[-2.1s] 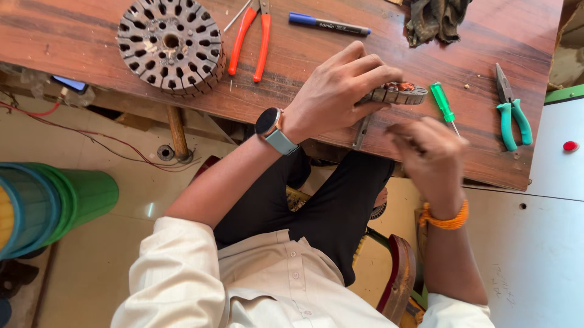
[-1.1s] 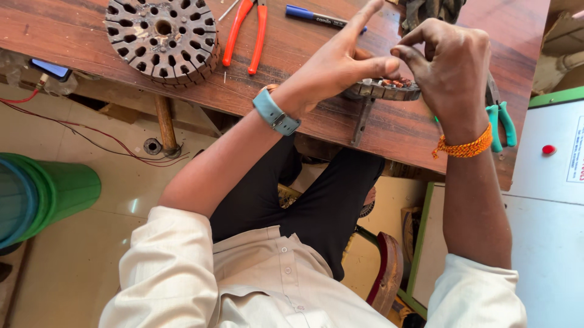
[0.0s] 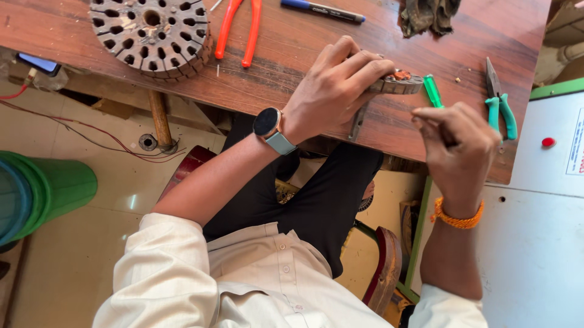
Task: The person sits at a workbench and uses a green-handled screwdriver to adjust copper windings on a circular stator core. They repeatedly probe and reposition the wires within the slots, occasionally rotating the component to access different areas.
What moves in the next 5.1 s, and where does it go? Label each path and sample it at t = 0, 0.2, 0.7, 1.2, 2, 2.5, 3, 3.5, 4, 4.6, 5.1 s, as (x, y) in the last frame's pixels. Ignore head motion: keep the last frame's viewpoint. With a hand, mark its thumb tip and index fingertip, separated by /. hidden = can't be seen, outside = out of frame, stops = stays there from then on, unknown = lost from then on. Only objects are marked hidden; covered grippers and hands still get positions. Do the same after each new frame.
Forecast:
small stator core with copper windings and shaft: (387, 85) (383, 88) (383, 89) (381, 89) (378, 91) (387, 94) (380, 93) (374, 91) (369, 90) (371, 89) (377, 91)
left hand: (376, 92)/(393, 59) (369, 95)/(389, 66) (371, 97)/(384, 73) (385, 71)/outside (374, 78)/(386, 61) (380, 112)/(403, 70) (368, 97)/(386, 71) (389, 71)/outside (383, 86)/(411, 11) (383, 87)/(407, 32) (376, 117)/(399, 71)
right hand: (415, 114)/(419, 113) (418, 94)/(421, 96) (395, 52)/(404, 48) (398, 32)/(410, 31) (394, 107)/(401, 110) (394, 138)/(384, 136) (423, 84)/(424, 85) (400, 57)/(406, 55) (391, 93)/(393, 90) (380, 107)/(382, 106) (364, 139)/(361, 134)

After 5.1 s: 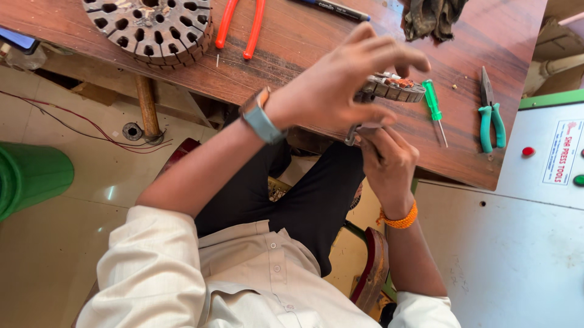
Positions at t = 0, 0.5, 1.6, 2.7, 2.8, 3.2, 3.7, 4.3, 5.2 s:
left hand: (381, 115)/(410, 69) (374, 98)/(394, 71) (379, 70)/(409, 0) (381, 72)/(395, 46) (386, 76)/(397, 62) (393, 80)/(389, 70) (379, 97)/(399, 73) (379, 100)/(395, 77) (379, 73)/(401, 10)
right hand: (364, 135)/(362, 130) (429, 102)/(434, 110) (404, 86)/(410, 82) (401, 107)/(403, 109) (399, 107)/(401, 105) (370, 128)/(372, 127) (430, 113)/(435, 116) (433, 68)/(436, 66) (403, 96)/(410, 91)

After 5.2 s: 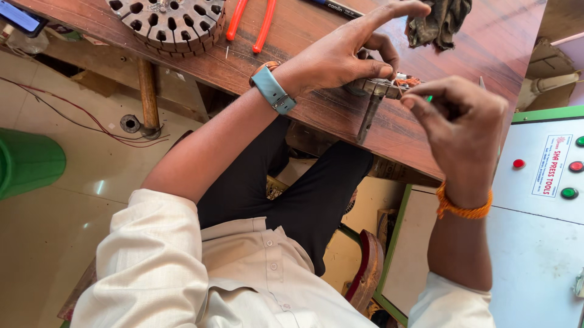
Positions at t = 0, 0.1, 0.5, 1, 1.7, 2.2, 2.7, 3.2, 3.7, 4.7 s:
small stator core with copper windings and shaft: (383, 88) (388, 89) (393, 86) (396, 94) (398, 85) (384, 77) (384, 78) (395, 83) (389, 80) (390, 78)
left hand: (387, 74)/(412, 12) (384, 76)/(417, 29) (387, 103)/(411, 62) (383, 95)/(405, 77) (389, 81)/(411, 63) (397, 60)/outside (398, 67)/(428, 39) (381, 90)/(403, 62) (385, 91)/(406, 56) (404, 65)/(417, 46)
right hand: (410, 96)/(418, 91) (403, 103)/(410, 100) (371, 134)/(372, 131) (429, 96)/(432, 96) (418, 36)/(422, 32) (411, 58)/(419, 54) (373, 108)/(378, 109) (429, 115)/(435, 122) (430, 43)/(434, 46) (382, 115)/(385, 116)

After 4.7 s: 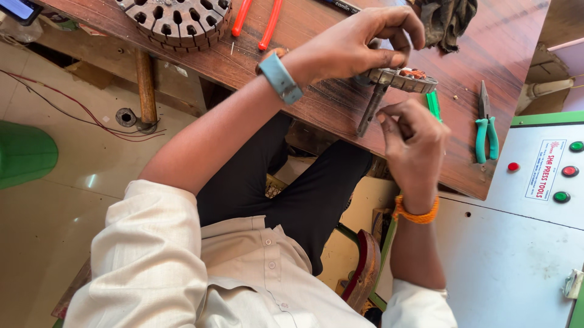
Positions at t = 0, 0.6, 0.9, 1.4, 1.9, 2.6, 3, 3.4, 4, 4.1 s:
left hand: (409, 66)/(423, 47) (382, 83)/(410, 62) (388, 84)/(410, 65) (387, 88)/(409, 60) (387, 86)/(410, 60) (397, 59)/outside (394, 61)/(419, 36) (398, 90)/(419, 56) (384, 92)/(409, 57) (386, 92)/(409, 58)
right hand: (384, 116)/(388, 117) (439, 94)/(445, 99) (434, 67)/(437, 67) (444, 70)/(455, 72) (452, 44)/(459, 45) (423, 39)/(430, 35) (410, 99)/(415, 98) (404, 117)/(405, 112) (425, 73)/(435, 78) (428, 74)/(437, 82)

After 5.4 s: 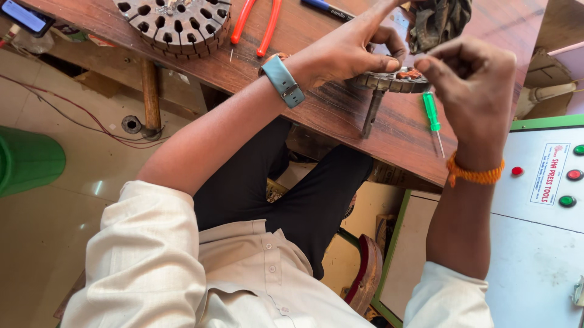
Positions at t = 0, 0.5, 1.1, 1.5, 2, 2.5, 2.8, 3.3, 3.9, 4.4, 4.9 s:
left hand: (397, 68)/outside (400, 90)/(413, 53) (381, 93)/(397, 65) (380, 91)/(395, 65) (393, 76)/(399, 23) (398, 59)/(403, 16) (394, 63)/(419, 18) (392, 94)/(417, 66) (385, 90)/(404, 68) (383, 89)/(400, 69) (419, 58)/(405, 27)
right hand: (417, 61)/(425, 61) (374, 118)/(377, 122) (420, 92)/(425, 96) (422, 63)/(425, 65) (412, 41)/(416, 42) (417, 41)/(428, 47) (400, 91)/(405, 91) (377, 139)/(373, 134) (424, 66)/(429, 68) (441, 47)/(445, 48) (425, 32)/(425, 30)

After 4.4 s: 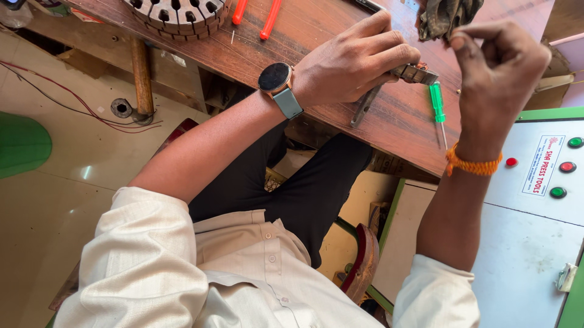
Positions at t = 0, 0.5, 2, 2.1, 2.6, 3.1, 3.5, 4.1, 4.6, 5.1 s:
left hand: (390, 79)/(410, 57) (428, 46)/(415, 12) (387, 70)/(413, 49) (391, 76)/(416, 49) (431, 48)/(425, 14) (408, 54)/(424, 34) (409, 87)/(424, 44) (388, 74)/(416, 50) (423, 43)/outside (410, 47)/(403, 1)
right hand: (454, 35)/(458, 36) (437, 18)/(437, 16) (447, 46)/(451, 52) (449, 35)/(455, 40) (439, 27)/(439, 23) (412, 85)/(418, 83) (393, 118)/(396, 116) (450, 67)/(458, 76) (421, 40)/(428, 36) (412, 27)/(421, 21)

